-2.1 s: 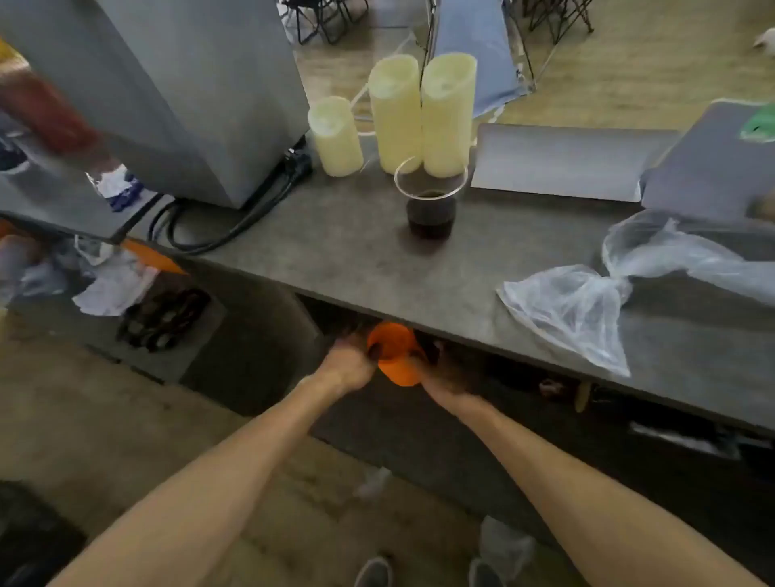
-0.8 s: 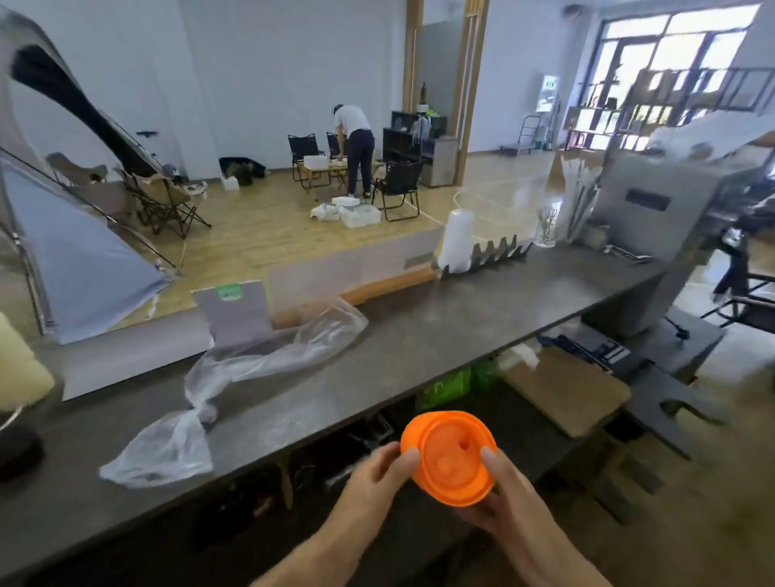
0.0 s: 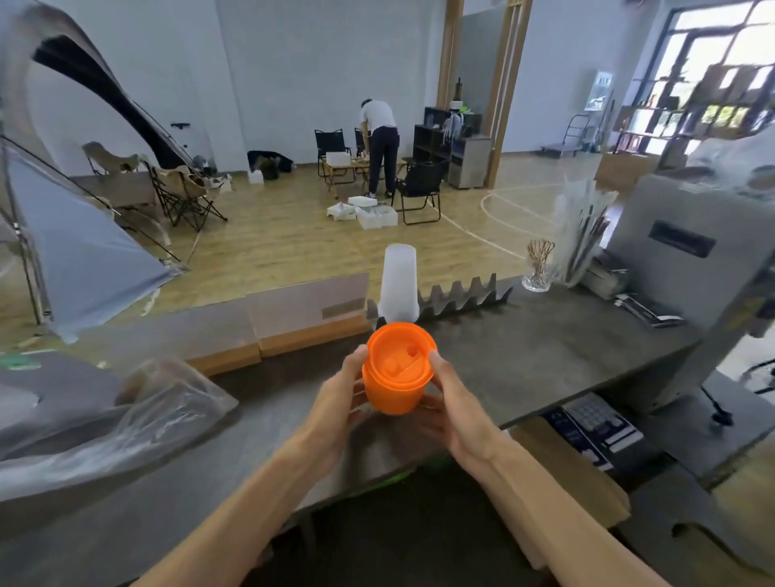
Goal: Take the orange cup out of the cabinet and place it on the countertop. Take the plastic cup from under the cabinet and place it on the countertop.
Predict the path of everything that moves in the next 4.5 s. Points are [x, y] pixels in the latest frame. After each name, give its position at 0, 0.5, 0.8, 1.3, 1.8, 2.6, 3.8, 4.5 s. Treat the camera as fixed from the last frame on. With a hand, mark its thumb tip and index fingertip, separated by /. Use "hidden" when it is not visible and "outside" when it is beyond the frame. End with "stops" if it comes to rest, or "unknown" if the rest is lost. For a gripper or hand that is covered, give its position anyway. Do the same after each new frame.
stack of orange cup lids: [398, 368] [360, 329] stops
left hand: [367, 345]/[389, 365] [328, 309]/[350, 325] [326, 307]/[349, 331] [288, 436]/[295, 434] outside outside outside outside
right hand: [428, 350]/[401, 364] [383, 295]/[368, 320] [392, 296]/[372, 320] [345, 437]/[345, 449] outside outside outside outside

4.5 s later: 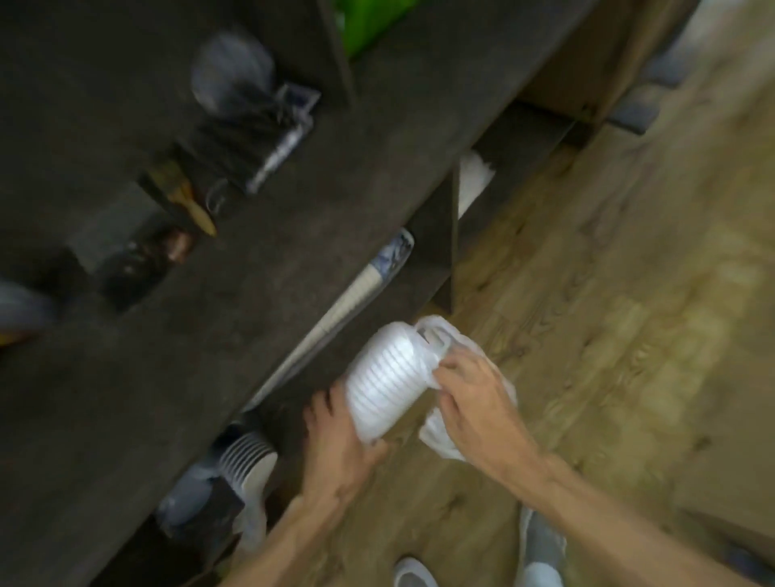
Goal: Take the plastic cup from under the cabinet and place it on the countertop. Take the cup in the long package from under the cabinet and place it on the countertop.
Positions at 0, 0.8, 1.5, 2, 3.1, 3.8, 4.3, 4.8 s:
short bagged stack of white plastic cups: [390, 379] outside outside outside outside stops
left hand: [386, 446]/[347, 391] outside outside outside outside [481, 482]/[475, 435] [308, 428]/[291, 396] [272, 398]/[235, 372]

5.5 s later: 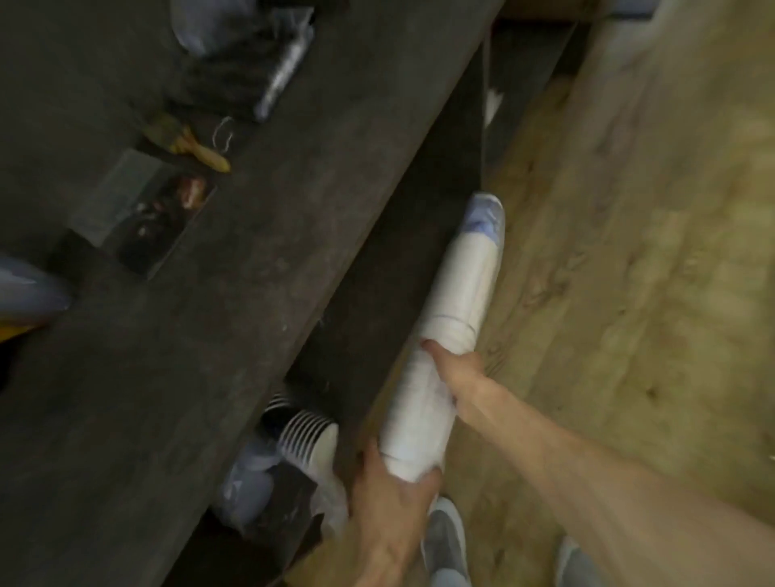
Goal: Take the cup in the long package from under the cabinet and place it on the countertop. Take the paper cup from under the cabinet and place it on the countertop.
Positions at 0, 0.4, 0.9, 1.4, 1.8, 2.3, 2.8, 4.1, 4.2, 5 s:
long sleeve of white cups: [446, 336] [614, 212] outside hidden outside outside outside outside stops
left hand: [441, 466]/[381, 437] [676, 367]/[541, 289] unknown

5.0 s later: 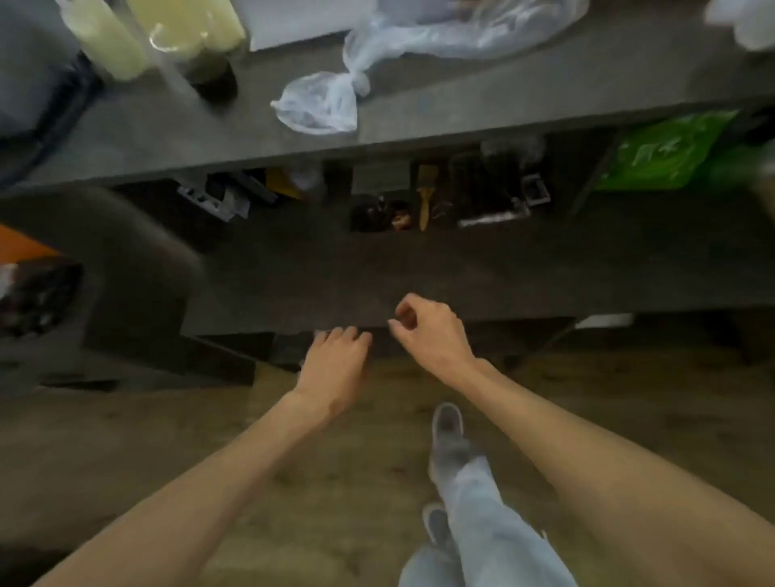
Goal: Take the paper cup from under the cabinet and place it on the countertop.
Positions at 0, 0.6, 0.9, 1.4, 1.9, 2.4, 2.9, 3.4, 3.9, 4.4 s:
bagged stack of black paper cups: hidden [317, 343] [317, 343] [330, 328] [323, 355] [353, 430] [536, 555] outside outside outside
left hand: [357, 368]/[369, 338] [296, 397]/[318, 374] [308, 398]/[320, 383] [309, 363]/[319, 334] [313, 347]/[319, 353] [366, 419]/[368, 435] [547, 514]/[548, 518] outside outside outside
right hand: [389, 320]/[395, 316] [321, 362]/[330, 364] [318, 377]/[320, 379] [312, 359]/[316, 357] [311, 390]/[301, 391] [315, 467]/[310, 465] outside/[448, 569] outside outside outside

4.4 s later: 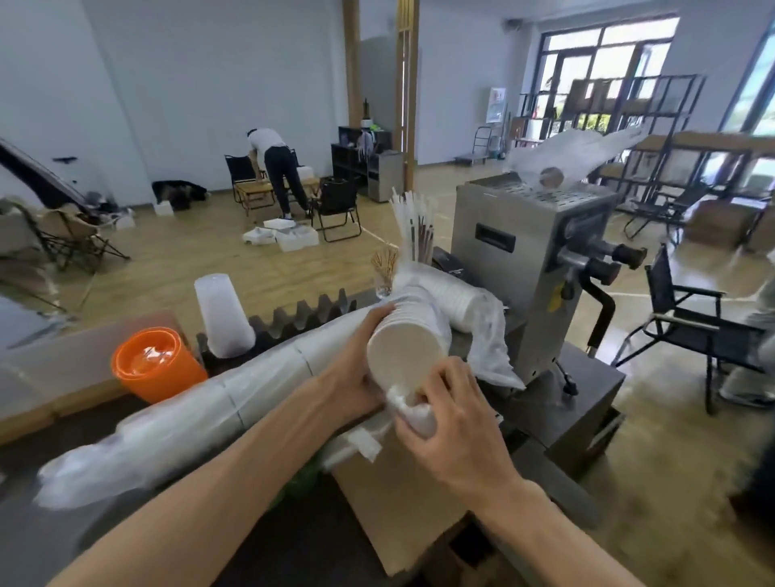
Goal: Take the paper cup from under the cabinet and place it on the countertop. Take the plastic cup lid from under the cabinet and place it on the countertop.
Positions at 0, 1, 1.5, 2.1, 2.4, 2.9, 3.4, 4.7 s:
bagged stack of black paper cups: [408, 339] [127, 287] outside outside outside outside hidden hidden
left hand: [398, 309]/[424, 341] [92, 280]/[179, 300] outside outside outside outside unknown
right hand: [392, 418]/[415, 396] [147, 318]/[124, 316] outside outside outside outside outside outside

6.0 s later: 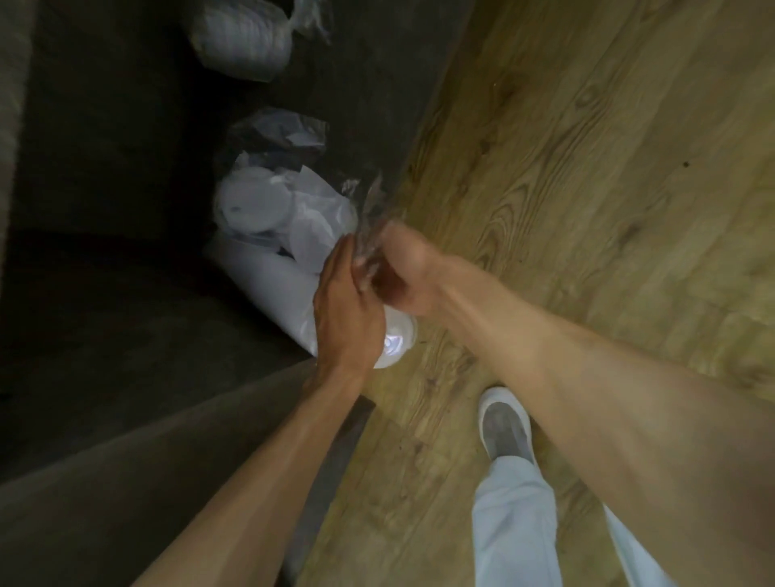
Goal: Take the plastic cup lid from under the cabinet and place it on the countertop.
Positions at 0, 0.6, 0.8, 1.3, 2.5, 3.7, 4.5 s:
clear bag of plastic lids: [291, 236] [245, 290] [259, 302] hidden outside [486, 520] hidden
round translucent plastic lid: hidden [445, 420] [445, 420] [445, 420] [445, 420] [443, 406] outside
round translucent plastic lid: hidden [439, 414] [439, 414] [439, 414] [445, 459] [450, 414] outside
left hand: [358, 262]/[350, 231] [376, 341]/[359, 290] [374, 379]/[366, 331] [450, 402]/[470, 351] [463, 479]/[433, 444] [450, 432]/[449, 396] outside
right hand: [367, 242]/[358, 255] [341, 248]/[347, 251] [367, 244]/[354, 249] [478, 247]/[465, 286] outside [514, 524]/[508, 498] outside

